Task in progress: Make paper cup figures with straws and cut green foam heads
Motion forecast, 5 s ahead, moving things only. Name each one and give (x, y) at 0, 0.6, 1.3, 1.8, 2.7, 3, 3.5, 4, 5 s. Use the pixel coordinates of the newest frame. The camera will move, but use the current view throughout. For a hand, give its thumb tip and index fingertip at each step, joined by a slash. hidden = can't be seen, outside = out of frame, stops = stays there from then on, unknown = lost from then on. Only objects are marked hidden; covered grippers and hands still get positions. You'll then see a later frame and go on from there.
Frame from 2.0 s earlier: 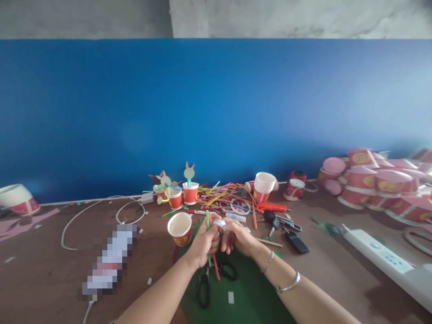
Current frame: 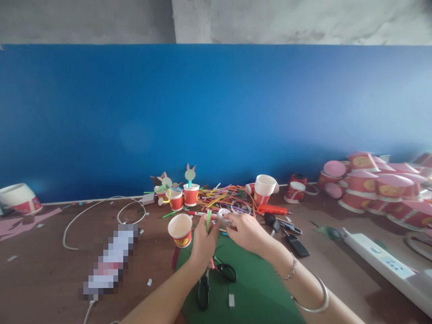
green and red straw bundle: (210, 239) (210, 238) (211, 240) (219, 249) (218, 251) (219, 251) (215, 246) stops
small piece of clear tape: (223, 221) (225, 221) (228, 216) (228, 211) (228, 208) (227, 211) (228, 217) (228, 218) (224, 219)
left hand: (220, 220)/(218, 220) (221, 219)/(217, 227) (219, 216)/(219, 220) (230, 225)/(234, 237) (228, 225)/(232, 232) (229, 226)/(233, 233) (225, 220)/(227, 232) (230, 220)/(229, 236) (229, 223)/(224, 236)
right hand: (229, 226)/(227, 228) (228, 226)/(219, 213) (234, 216)/(228, 219) (231, 208)/(227, 207) (227, 211)/(225, 205) (226, 214)/(224, 207) (232, 209)/(233, 219) (227, 218)/(229, 227) (222, 222)/(226, 226)

